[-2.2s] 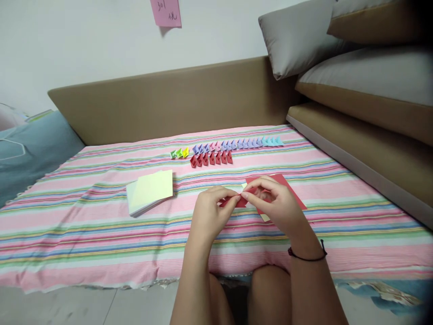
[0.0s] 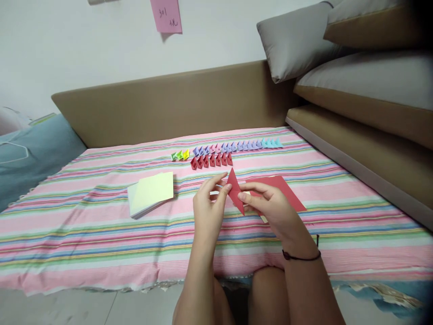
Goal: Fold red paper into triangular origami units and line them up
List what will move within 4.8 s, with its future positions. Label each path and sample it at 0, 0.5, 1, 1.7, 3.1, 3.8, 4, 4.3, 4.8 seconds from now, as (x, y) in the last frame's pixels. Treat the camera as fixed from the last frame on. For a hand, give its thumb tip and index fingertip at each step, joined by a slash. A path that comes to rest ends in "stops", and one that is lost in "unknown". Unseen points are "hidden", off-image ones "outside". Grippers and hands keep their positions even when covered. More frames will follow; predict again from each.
folded red origami paper: (235, 191) (237, 189) (230, 186) (236, 189) (242, 191) (244, 196) (240, 198) (240, 200) (243, 194)
left hand: (230, 185)/(230, 176) (235, 188)/(235, 178) (231, 187)/(230, 173) (227, 191)/(234, 175) (249, 199)/(241, 200) (248, 200)/(242, 201) (245, 197)/(236, 202) (236, 189)/(237, 202) (246, 194)/(240, 195)
right hand: (239, 193)/(237, 189) (242, 192)/(239, 184) (238, 189)/(231, 182) (248, 192)/(240, 181) (241, 187)/(242, 188) (247, 181)/(242, 183) (240, 186)/(238, 182) (239, 189)/(243, 184) (245, 184)/(247, 180)

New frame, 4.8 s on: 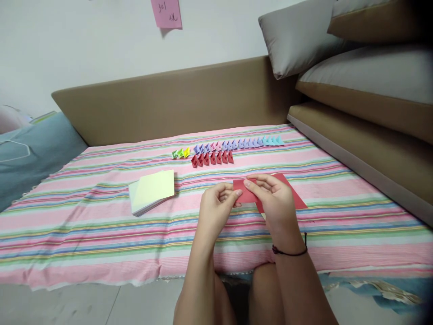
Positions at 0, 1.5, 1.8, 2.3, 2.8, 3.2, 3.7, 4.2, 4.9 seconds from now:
folded red origami paper: (244, 191) (240, 196) (235, 201) (234, 194) (232, 194) (229, 191) (213, 203) (214, 203) (232, 186)
left hand: (247, 191)/(240, 192) (236, 188)/(237, 181) (234, 186)/(235, 187) (231, 182)/(231, 183) (224, 179)/(224, 182) (217, 176)/(220, 185) (201, 174)/(199, 201) (205, 174)/(200, 200) (235, 187)/(224, 208)
right hand: (245, 181)/(248, 177) (240, 186)/(242, 180) (235, 191)/(237, 185) (240, 185)/(237, 188) (232, 194)/(233, 195) (227, 196)/(227, 200) (214, 208)/(215, 216) (216, 206)/(217, 212) (241, 191)/(238, 198)

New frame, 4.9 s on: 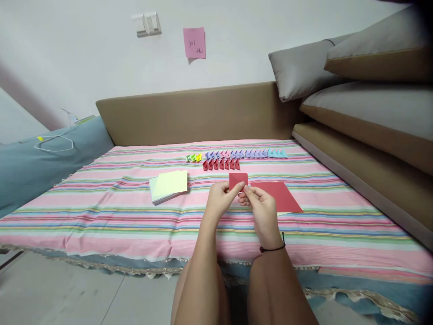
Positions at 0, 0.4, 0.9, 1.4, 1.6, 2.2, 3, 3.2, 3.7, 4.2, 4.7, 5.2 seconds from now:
folded red origami paper: (238, 181) (241, 186) (241, 192) (255, 192) (258, 192) (257, 193) (251, 190) (248, 192) (253, 193) (255, 199) stops
left hand: (241, 181)/(231, 198) (238, 180)/(229, 196) (238, 182)/(233, 199) (253, 189)/(250, 186) (254, 190)/(250, 186) (258, 188)/(253, 189) (248, 184)/(246, 177) (247, 184)/(247, 182) (254, 186)/(253, 179) (259, 189)/(257, 188) (254, 184)/(257, 187) (258, 187)/(261, 187)
right hand: (245, 185)/(242, 192) (249, 188)/(247, 197) (246, 194)/(246, 197) (254, 190)/(258, 183) (257, 189)/(261, 182) (261, 188)/(261, 184) (262, 192)/(254, 181) (260, 193)/(253, 187) (256, 194)/(257, 194) (256, 193)/(261, 195) (259, 191)/(260, 193) (261, 189)/(262, 191)

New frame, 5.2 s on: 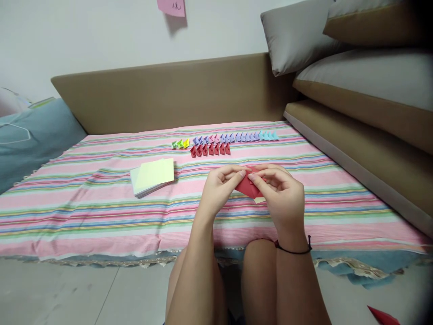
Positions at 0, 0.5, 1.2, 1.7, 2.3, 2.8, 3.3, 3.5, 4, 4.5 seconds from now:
left hand: (249, 172)/(252, 173) (250, 172)/(249, 178) (237, 163)/(240, 166) (236, 163)/(238, 165) (247, 174)/(243, 166) (249, 176)/(246, 169) (251, 172)/(249, 170) (253, 175)/(249, 170) (251, 173)/(246, 161) (252, 174)/(249, 166)
right hand: (252, 175)/(253, 177) (251, 176)/(251, 178) (244, 176)/(247, 173) (246, 176)/(252, 165) (255, 175)/(257, 173) (256, 175)/(261, 173) (254, 175)/(262, 172) (254, 175)/(263, 171) (257, 175)/(259, 172) (259, 176)/(259, 173)

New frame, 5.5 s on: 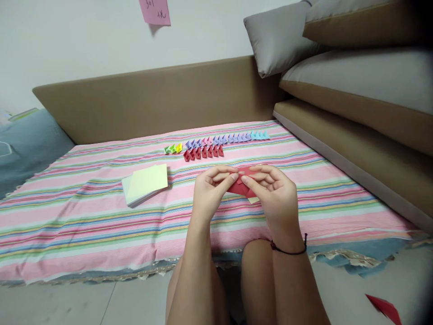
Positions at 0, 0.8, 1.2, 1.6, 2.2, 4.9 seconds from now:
folded red origami paper: (240, 184) (237, 186) (235, 184) (235, 182) (248, 180) (238, 180)
left hand: (239, 175)/(237, 172) (235, 175)/(235, 173) (234, 174)/(233, 172) (233, 173)/(232, 171) (243, 187)/(238, 178) (232, 174)/(231, 181)
right hand: (245, 177)/(251, 170) (240, 178)/(244, 168) (237, 181)/(241, 167) (234, 181)/(239, 168) (247, 175)/(259, 159) unknown

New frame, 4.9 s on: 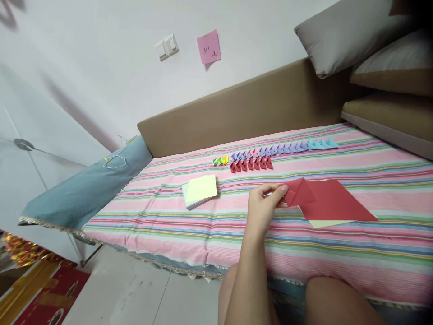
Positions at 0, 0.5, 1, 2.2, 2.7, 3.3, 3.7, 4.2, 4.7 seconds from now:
folded red origami paper: (298, 193) (299, 193) (299, 189) (296, 195) (305, 197) (304, 202) (301, 200) stops
left hand: (290, 186)/(288, 194) (292, 185)/(288, 195) (292, 183)/(292, 190) (297, 193)/(294, 183) (304, 192)/(300, 180) (308, 192)/(300, 185) (300, 187)/(292, 181) (301, 188)/(289, 180) (298, 187)/(285, 177)

